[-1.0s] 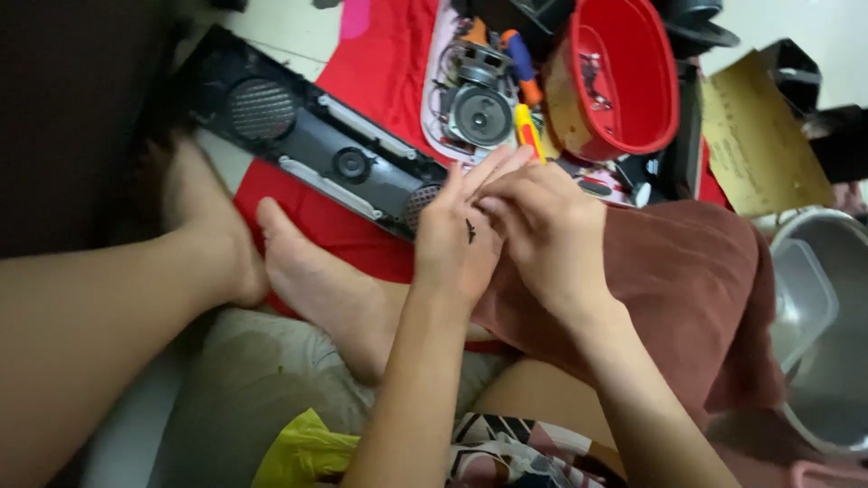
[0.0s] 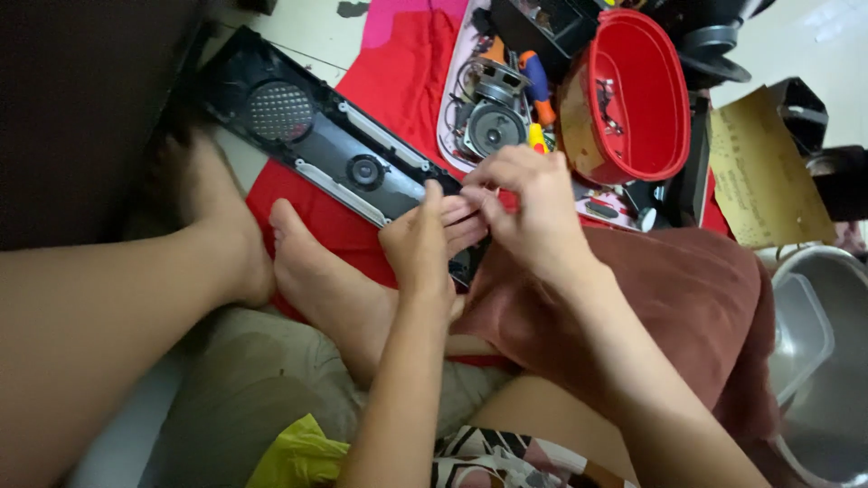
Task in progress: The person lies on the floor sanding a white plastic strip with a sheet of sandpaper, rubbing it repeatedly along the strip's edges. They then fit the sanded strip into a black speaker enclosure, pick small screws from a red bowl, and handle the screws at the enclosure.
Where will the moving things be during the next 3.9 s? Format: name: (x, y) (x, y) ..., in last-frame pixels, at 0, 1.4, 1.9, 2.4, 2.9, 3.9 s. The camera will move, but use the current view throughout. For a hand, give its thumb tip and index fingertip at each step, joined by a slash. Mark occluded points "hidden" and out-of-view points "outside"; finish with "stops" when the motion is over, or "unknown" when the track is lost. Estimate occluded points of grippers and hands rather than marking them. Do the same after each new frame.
left hand: (434, 178)/(458, 199) (333, 208)/(362, 231) (328, 207)/(358, 227) (324, 207)/(355, 224) (330, 213)/(358, 227) (358, 158)/(423, 140)
right hand: (465, 192)/(468, 192) (425, 153)/(430, 164) (421, 165)/(424, 163) (419, 164)/(421, 165) (424, 168)/(427, 167) (403, 195)/(405, 185)

